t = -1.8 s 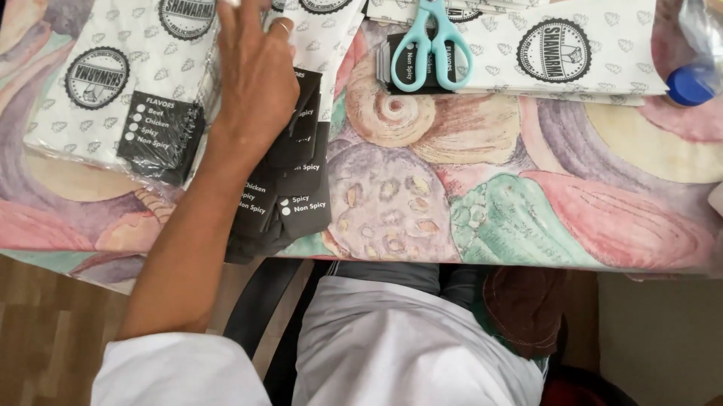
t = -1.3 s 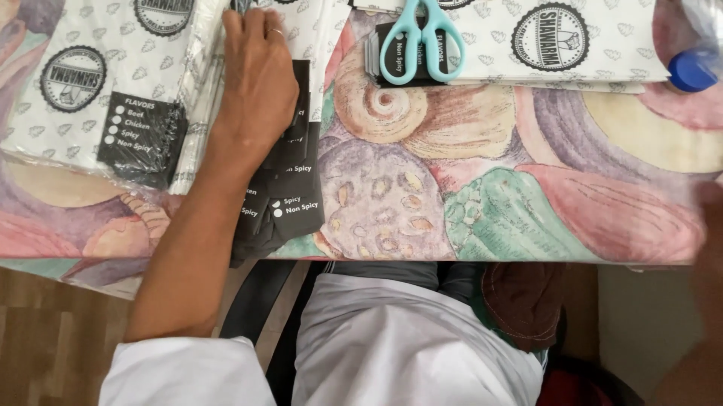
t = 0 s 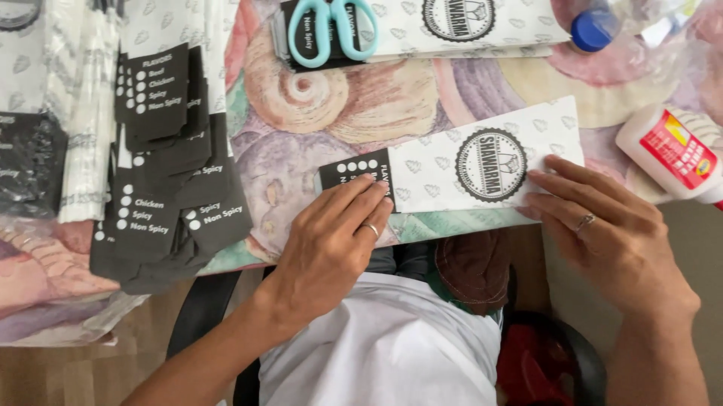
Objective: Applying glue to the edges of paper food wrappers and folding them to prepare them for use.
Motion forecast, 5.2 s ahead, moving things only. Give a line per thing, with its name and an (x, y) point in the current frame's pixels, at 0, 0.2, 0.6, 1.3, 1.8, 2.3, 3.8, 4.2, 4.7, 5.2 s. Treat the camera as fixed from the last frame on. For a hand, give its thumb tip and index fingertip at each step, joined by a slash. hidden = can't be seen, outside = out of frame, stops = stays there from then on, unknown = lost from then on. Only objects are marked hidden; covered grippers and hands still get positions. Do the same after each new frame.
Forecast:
white glue bottle with red tip: (676, 153) (676, 153) (676, 153) (676, 153) (676, 153) (676, 153) outside (693, 210) (549, 215) (416, 207)
shawarma paper wrapper: (458, 169) (459, 169) (459, 168) (457, 171) (461, 169) (455, 169) (472, 165) (474, 166) (463, 168) (453, 151)
left hand: (376, 209)/(388, 204) (381, 209)/(385, 207) (386, 208)/(390, 208) (433, 193)/(421, 182) (429, 190)/(443, 130) (349, 213)/(329, 172) (392, 200)/(385, 193) (384, 176)/(380, 178) (385, 172)/(375, 179) (380, 167)/(377, 171)
right hand: (533, 209)/(528, 200) (532, 207)/(535, 205) (534, 203)/(535, 200) (473, 210)/(468, 163) (546, 141)/(569, 109) (484, 199)/(504, 119) outside (677, 217)/(719, 220) (537, 221)/(639, 205) (444, 219)/(508, 194)

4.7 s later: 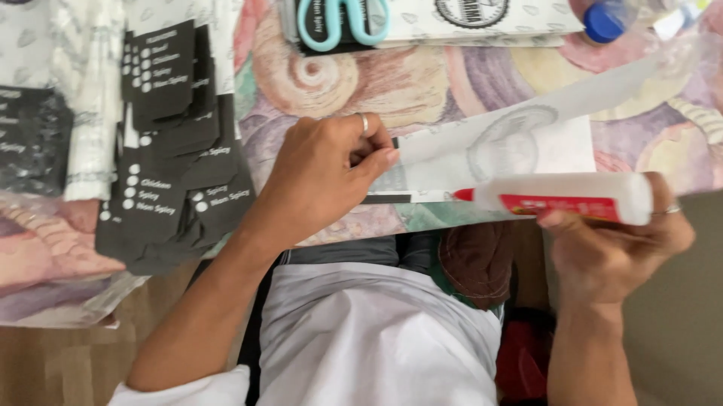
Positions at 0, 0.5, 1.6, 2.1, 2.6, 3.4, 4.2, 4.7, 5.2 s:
white glue bottle with red tip: (561, 198) (450, 181) (696, 123) stops
shawarma paper wrapper: (474, 152) (469, 134) (465, 200) outside outside outside outside stops
left hand: (394, 157)/(384, 164) (389, 151)/(386, 156) (405, 203)/(394, 232) (151, 7)/outside (140, 48)/outside (159, 18)/outside (402, 184)/(406, 169) (382, 180)/(392, 177) (367, 181)/(371, 181)
right hand: (543, 211)/(649, 194) (451, 206)/(518, 179) unknown

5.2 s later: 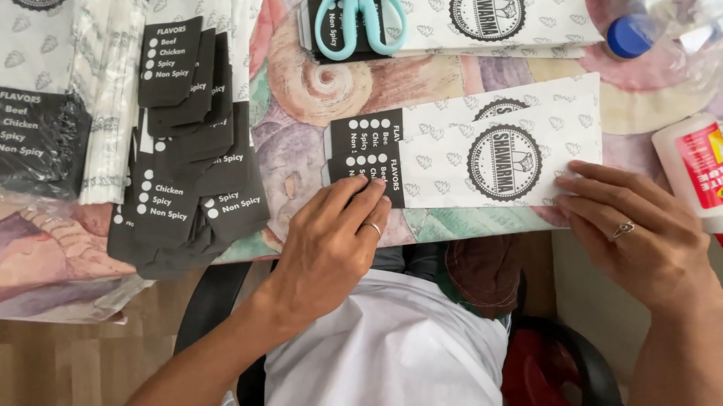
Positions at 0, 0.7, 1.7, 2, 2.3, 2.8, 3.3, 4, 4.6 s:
white glue bottle with red tip: (698, 167) (698, 167) (698, 167) (698, 167) (698, 167) (722, 197) outside (715, 219) (427, 215)
shawarma paper wrapper: (470, 167) (474, 167) (471, 170) (468, 170) (476, 166) (476, 161) (483, 164) (483, 164) (483, 144)
left hand: (377, 203)/(381, 204) (440, 197)/(413, 203) (420, 198)/(422, 193) (422, 204)/(427, 183) (399, 197)/(421, 194) (434, 197)/(419, 194) (419, 179)/(415, 188) (418, 163)/(408, 180) (412, 149)/(410, 164)
right hand: (556, 207)/(562, 206) (519, 207)/(540, 186) (538, 220)/(569, 106) (491, 242)/(502, 127) (720, 135)/(719, 107) unknown

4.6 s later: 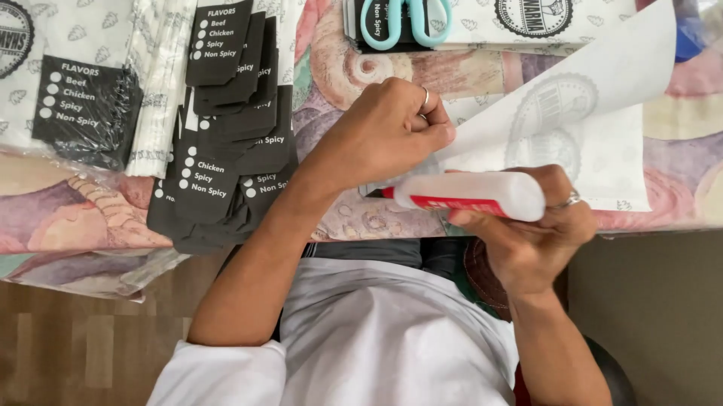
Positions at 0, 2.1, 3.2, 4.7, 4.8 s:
white glue bottle with red tip: (465, 195) hidden outside (555, 158) (512, 155)
shawarma paper wrapper: (520, 133) outside outside stops
shawarma paper wrapper: (520, 103) (520, 103) (531, 121) (525, 112) (522, 111)
left hand: (445, 136)/(442, 151) (201, 24)/outside (444, 157)/(455, 147) (437, 99)/(426, 117) (439, 99)/(430, 117)
right hand: (451, 210)/(496, 198) (657, 165)/(687, 136) (722, 181)/outside (532, 180)/(588, 181) (491, 181)/(594, 181)

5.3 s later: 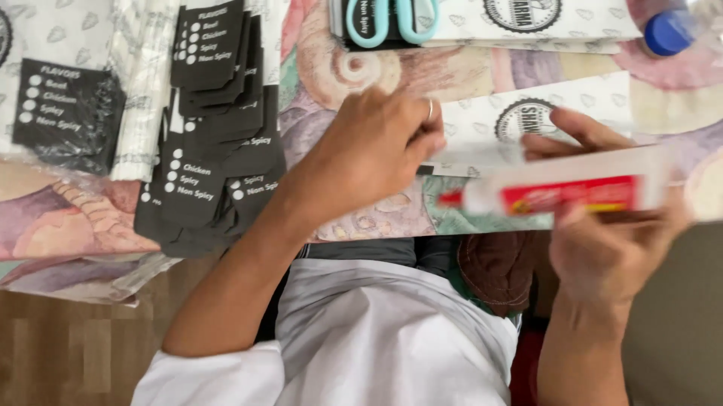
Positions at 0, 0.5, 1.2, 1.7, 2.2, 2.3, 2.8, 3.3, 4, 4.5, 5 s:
white glue bottle with red tip: (565, 188) (643, 240) (693, 220) outside outside outside outside outside outside outside outside
shawarma paper wrapper: (497, 132) (495, 137) (465, 132) (461, 198) outside outside outside outside stops
shawarma paper wrapper: hidden hidden hidden hidden hidden hidden (484, 23) (508, 36) (517, 118) (522, 116) (527, 117)
left hand: (435, 147)/(430, 152) (444, 213)/(450, 164) (382, 233)/(370, 164) (453, 227)/(476, 223) outside outside outside outside (455, 154)/(455, 133) (457, 126)/(444, 136) (454, 110)/(436, 110)
right hand: (566, 203)/(580, 137) (648, 246)/(663, 205) (702, 217)/(681, 180) outside (551, 60)/(557, 26) (551, 65)/(553, 35) (557, 45)/(550, 27) (597, 78)/(567, 76) outside outside (712, 217)/outside

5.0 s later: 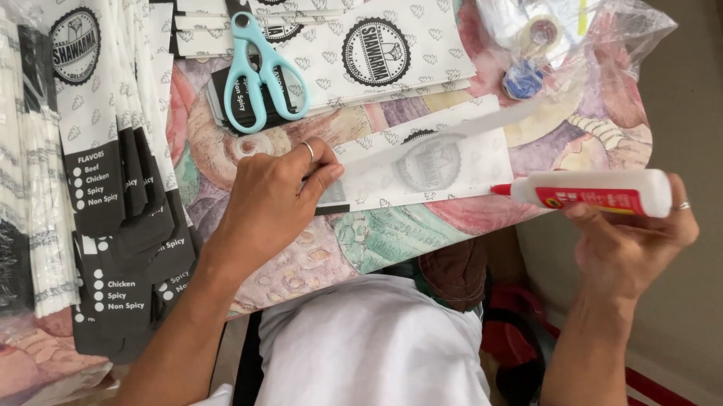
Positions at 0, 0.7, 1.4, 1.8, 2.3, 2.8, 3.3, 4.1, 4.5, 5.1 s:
white glue bottle with red tip: (591, 193) (433, 198) (575, 160) (573, 154) stops
shawarma paper wrapper: (401, 164) (387, 160) (383, 170) (403, 167) (403, 167) (394, 159) (224, 20) (94, 91) (95, 87) (66, 96)
shawarma paper wrapper: hidden hidden hidden hidden hidden (405, 199) (397, 175) stops
left hand: (339, 171)/(324, 173) (334, 159)/(317, 169) (346, 210)/(358, 185) (364, 236)/(369, 196) (368, 188)/(341, 151) (356, 164)/(341, 157) (51, 67)/(43, 43) (135, 104)/(77, 88) (139, 94)/(88, 79) (192, 90)/(67, 43)
right hand: (568, 206)/(626, 199) (415, 215)/(452, 208) (595, 155)/(605, 150) (505, 186)/(509, 158) (475, 229)/(510, 174) (499, 205)/(523, 168) (426, 234)/(426, 193) stops

